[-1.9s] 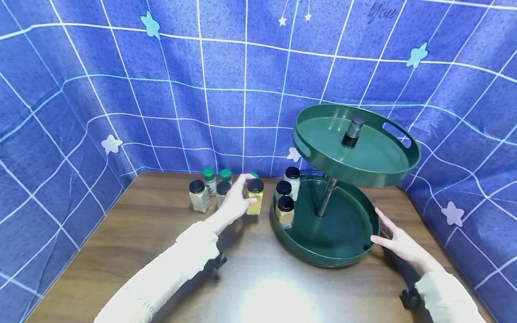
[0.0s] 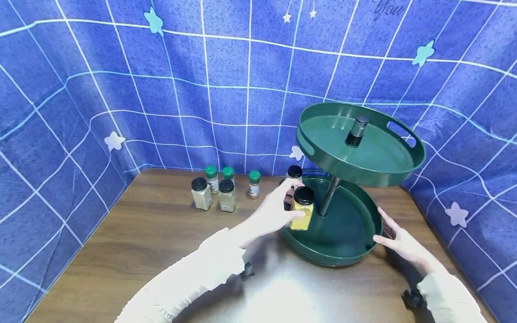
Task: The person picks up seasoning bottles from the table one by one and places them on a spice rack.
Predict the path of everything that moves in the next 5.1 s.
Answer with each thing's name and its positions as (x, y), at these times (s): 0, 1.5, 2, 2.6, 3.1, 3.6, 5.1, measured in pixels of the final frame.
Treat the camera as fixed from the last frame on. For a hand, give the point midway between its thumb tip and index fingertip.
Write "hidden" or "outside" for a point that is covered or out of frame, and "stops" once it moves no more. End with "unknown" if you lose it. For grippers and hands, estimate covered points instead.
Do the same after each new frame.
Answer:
black-capped bottle of yellow seasoning: (302, 209) (305, 225) (302, 226) (295, 223) stops
left hand: (298, 201) (301, 221) (301, 224) (293, 223) (280, 220) (278, 225) (284, 227)

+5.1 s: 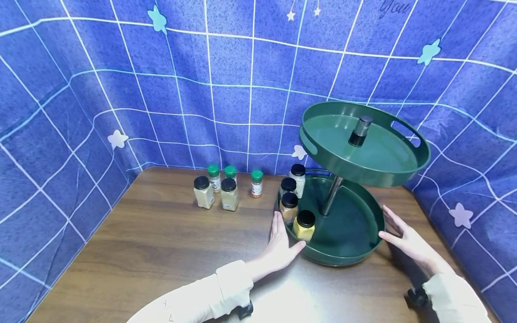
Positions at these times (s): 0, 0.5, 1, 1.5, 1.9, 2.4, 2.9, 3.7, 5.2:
left hand: (286, 226) (284, 224) (283, 222) (282, 219) (280, 217) (278, 215) (279, 222) (283, 229) (281, 219)

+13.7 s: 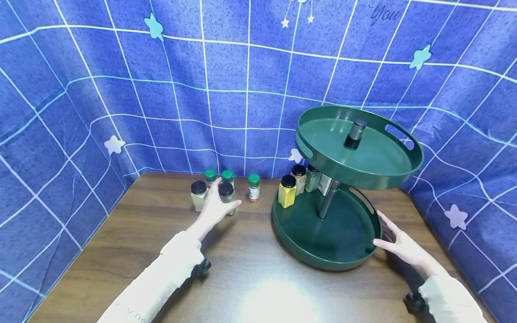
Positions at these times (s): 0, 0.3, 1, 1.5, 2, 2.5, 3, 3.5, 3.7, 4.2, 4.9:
black-capped bottle of grey-beige seasoning: (227, 197) (226, 197) (227, 198) (226, 198) (230, 196) (239, 193) (250, 187) (261, 184) (265, 184) (276, 186) (286, 192)
left hand: (225, 189) (223, 192) (224, 192) (225, 192) (229, 187) (239, 186) (251, 182) (263, 178) (267, 177) (278, 180) (287, 186)

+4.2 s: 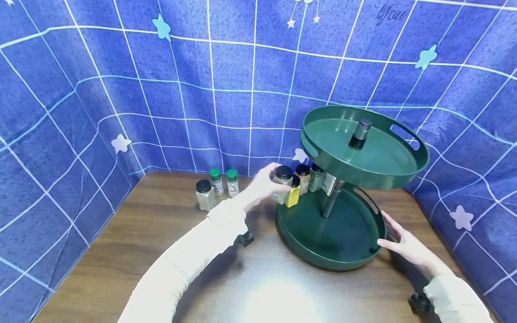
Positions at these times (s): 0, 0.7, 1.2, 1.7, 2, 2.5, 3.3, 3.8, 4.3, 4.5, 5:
black-capped bottle of grey-beige seasoning: (281, 185) (290, 191) (289, 196) (287, 199) (288, 202) stops
left hand: (283, 179) (291, 185) (290, 189) (287, 193) (287, 196) (287, 198) (286, 197) (281, 189) (272, 187) (266, 185) (250, 181)

